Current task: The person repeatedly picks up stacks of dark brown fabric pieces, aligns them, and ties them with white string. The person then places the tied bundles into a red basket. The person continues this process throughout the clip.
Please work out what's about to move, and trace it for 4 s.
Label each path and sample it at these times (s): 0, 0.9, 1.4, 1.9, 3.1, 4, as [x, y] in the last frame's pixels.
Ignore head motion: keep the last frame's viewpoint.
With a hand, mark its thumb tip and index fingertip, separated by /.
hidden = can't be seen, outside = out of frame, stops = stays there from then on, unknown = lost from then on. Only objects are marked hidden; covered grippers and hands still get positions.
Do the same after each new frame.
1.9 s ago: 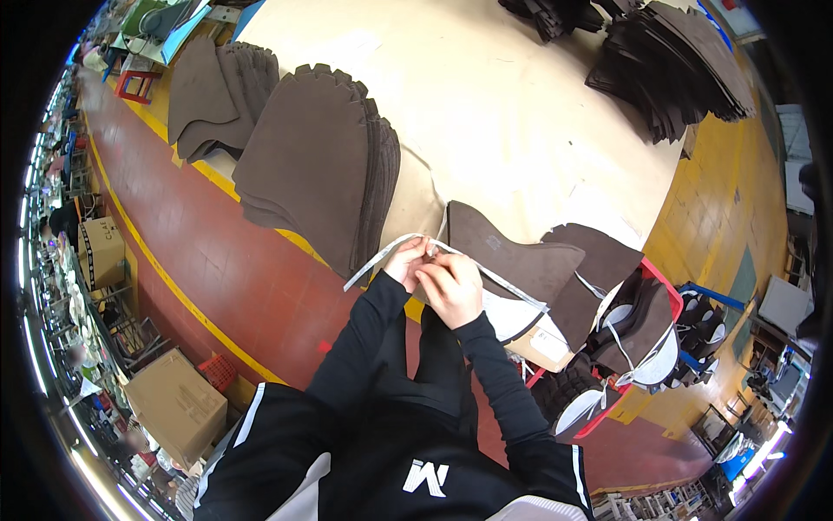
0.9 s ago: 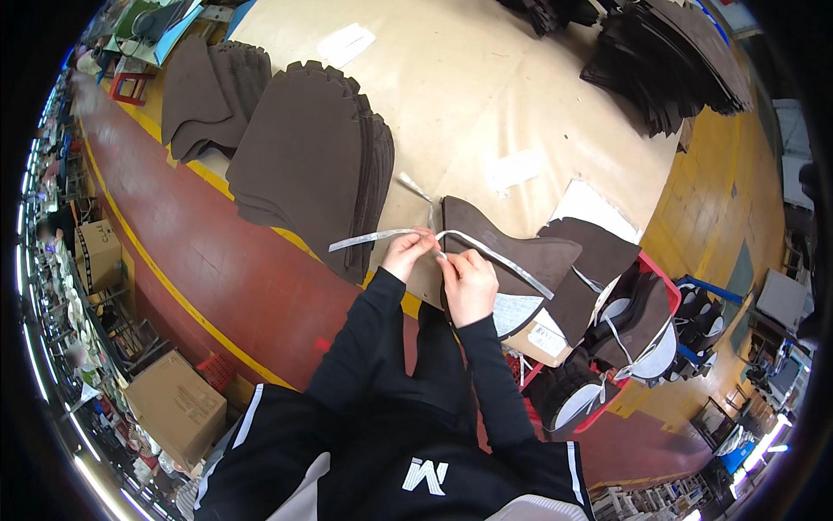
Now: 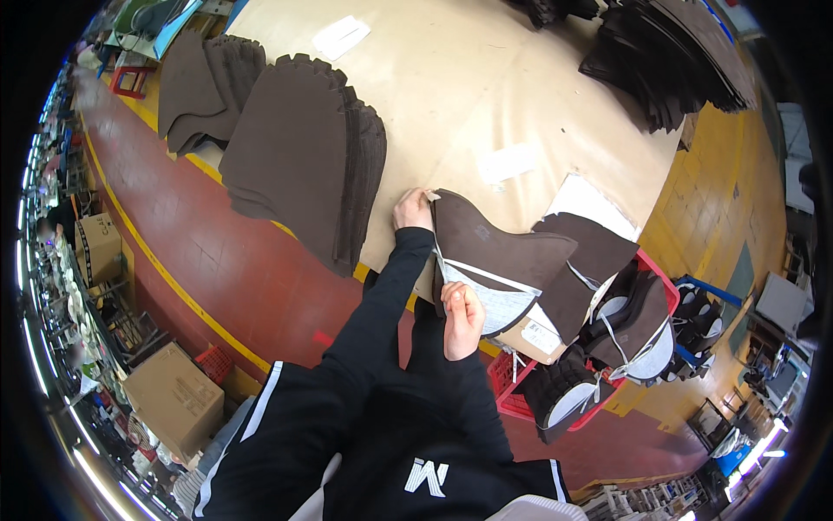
left hand: [423, 194]/[424, 192] [420, 252]/[426, 248] [429, 258]/[426, 259] [433, 265]/[444, 263] [439, 267]/[441, 258] [433, 274]/[430, 264]
right hand: [454, 289]/[452, 309] [460, 266]/[451, 269] [445, 292]/[441, 301] [424, 266]/[418, 261] [450, 273]/[454, 269] [446, 283]/[451, 279]

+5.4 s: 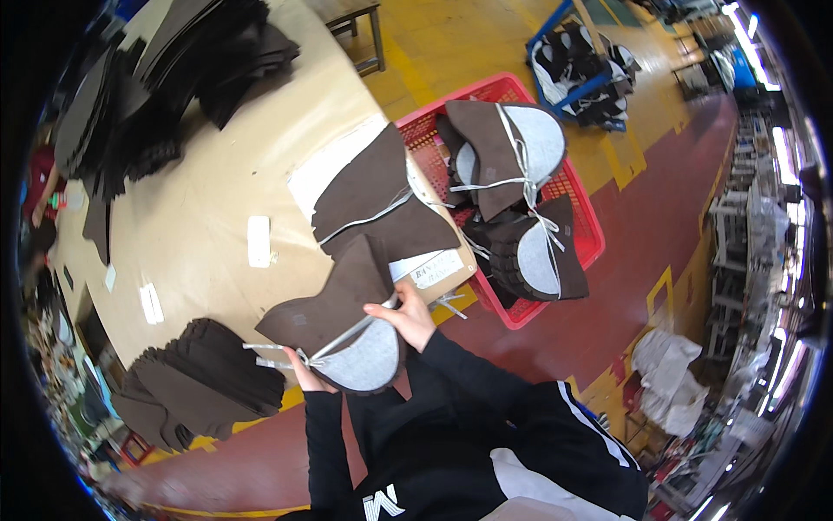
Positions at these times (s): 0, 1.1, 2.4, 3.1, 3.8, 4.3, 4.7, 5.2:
white string: [319, 354] [536, 274] stops
bundle of brown and gray fabric pieces: [341, 323] [551, 271] stops
large stack of dark brown fabric pieces: [211, 375] [211, 375] [221, 357] [200, 383] [214, 402] [211, 407] [212, 408] [185, 407]
left hand: [281, 347]/[308, 325] [455, 322]/[454, 318] [222, 391]/[202, 374] [210, 417]/[188, 395] [204, 403]/[183, 401] [202, 405]/[178, 387] [198, 408]/[181, 395] [178, 468]/[171, 416]
right hand: [369, 308]/[385, 290] [618, 262]/[619, 254] [254, 366]/[258, 325] [240, 399]/[239, 372] [235, 388]/[212, 378] [222, 395]/[200, 375] [222, 384]/[200, 363] [202, 365]/[188, 341]

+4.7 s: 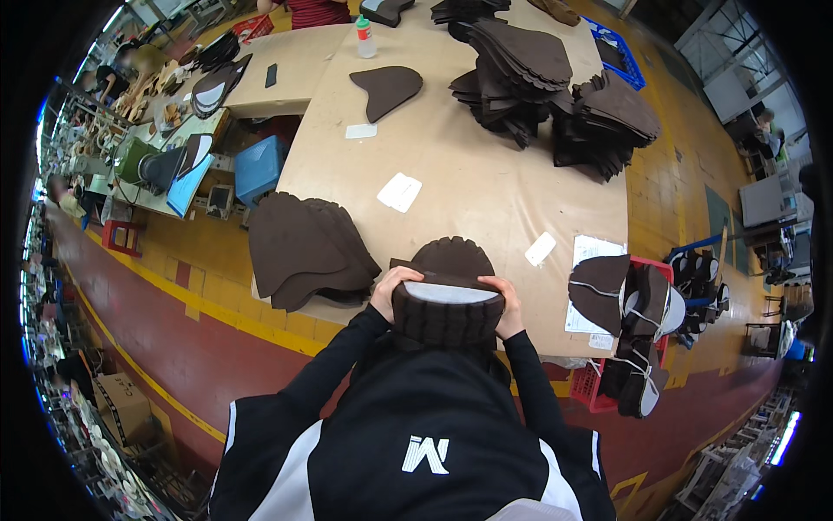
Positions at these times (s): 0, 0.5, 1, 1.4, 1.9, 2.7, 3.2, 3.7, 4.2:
large stack of dark brown fabric pieces: [446, 313] [469, 293] [463, 287] [465, 282] [451, 277] [458, 283] [456, 277] stops
left hand: [421, 302]/[419, 280] [406, 330]/[441, 288] [422, 359]/[437, 282] [443, 352]/[431, 276] [451, 344]/[421, 281] unknown
right hand: [474, 305]/[489, 279] [497, 281]/[497, 258] [478, 274]/[474, 242] [469, 267]/[468, 244] [480, 289]/[492, 260] [495, 284]/[505, 267] [485, 283]/[483, 275] stops

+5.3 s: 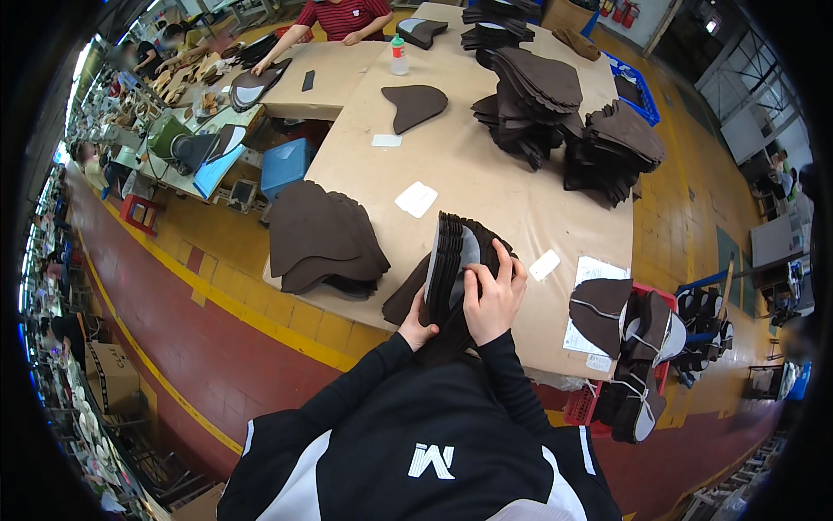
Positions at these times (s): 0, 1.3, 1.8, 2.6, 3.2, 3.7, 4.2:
large stack of dark brown fabric pieces: [458, 271] [458, 268] [465, 260] [497, 297] [451, 288] [452, 295] [432, 284]
small stack of dark brown fabric pieces: hidden hidden hidden [586, 335] [552, 335] stops
left hand: [438, 331]/[427, 282] [433, 328]/[427, 283] [450, 329]/[433, 277] [443, 316]/[460, 325] [410, 284]/[394, 273] [435, 304]/[415, 278] [294, 234]/[282, 234]
right hand: [470, 277]/[473, 271] [460, 274]/[465, 268] [454, 304]/[490, 260] [594, 351]/[633, 341] [512, 325]/[524, 302] [483, 293]/[499, 267] [390, 235]/[390, 224]

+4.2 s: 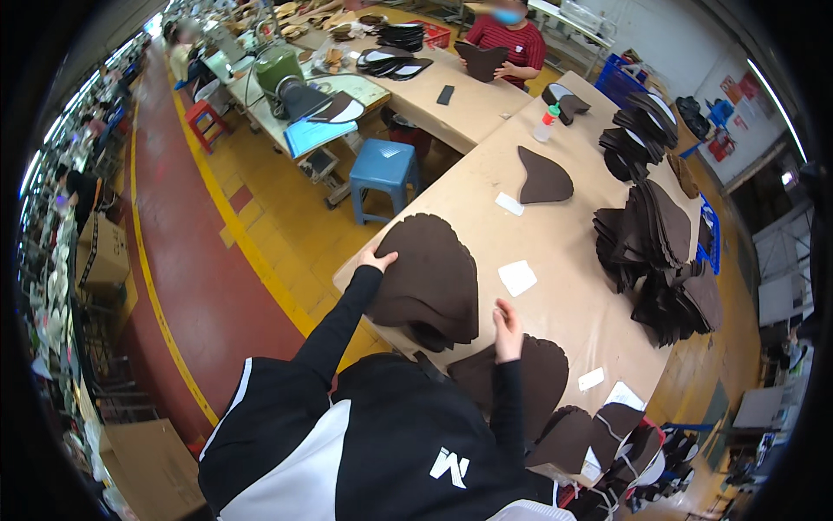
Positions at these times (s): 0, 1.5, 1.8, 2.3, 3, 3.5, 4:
stack of dark brown fabric pieces: [424, 277] [430, 303] [441, 309] [434, 308] [444, 296] [428, 293] [426, 283]
left hand: [394, 255]/[376, 245] [407, 315]/[401, 285] [409, 325]/[408, 290] [416, 303]/[427, 267] [419, 301]/[429, 273] [411, 293]/[415, 240] [408, 291]/[404, 237]
right hand: [497, 311]/[499, 299] [449, 325]/[467, 314] [458, 341]/[477, 328] [451, 323]/[495, 291] [466, 309]/[477, 294] [440, 310]/[499, 279] [430, 314]/[489, 279]

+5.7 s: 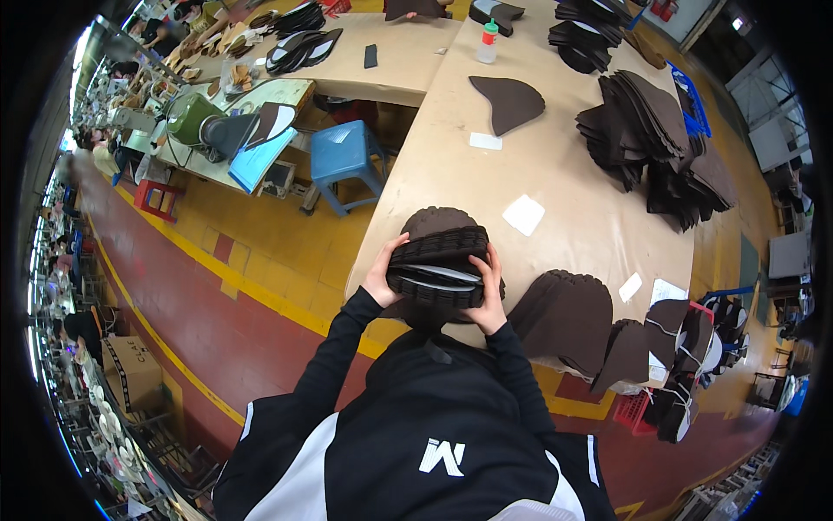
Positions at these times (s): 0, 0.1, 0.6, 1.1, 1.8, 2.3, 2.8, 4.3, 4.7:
stack of dark brown fabric pieces: [439, 267] [439, 267] [445, 264] [440, 261] [442, 262] [443, 264] [438, 258] [444, 269] [455, 275]
left hand: [417, 286]/[404, 233] [417, 286]/[403, 234] [414, 279]/[405, 235] [418, 279]/[397, 227] [413, 279]/[414, 256] [412, 281]/[412, 272] [413, 270]/[395, 228] [395, 313]/[419, 249] [424, 346]/[439, 290]
right hand: [453, 300]/[467, 257] [469, 299]/[475, 261] [515, 254]/[512, 247] [491, 253]/[490, 246] [457, 267]/[485, 220] [491, 234]/[491, 228] [479, 247]/[474, 236] [481, 280]/[480, 243] [475, 246]/[464, 223]

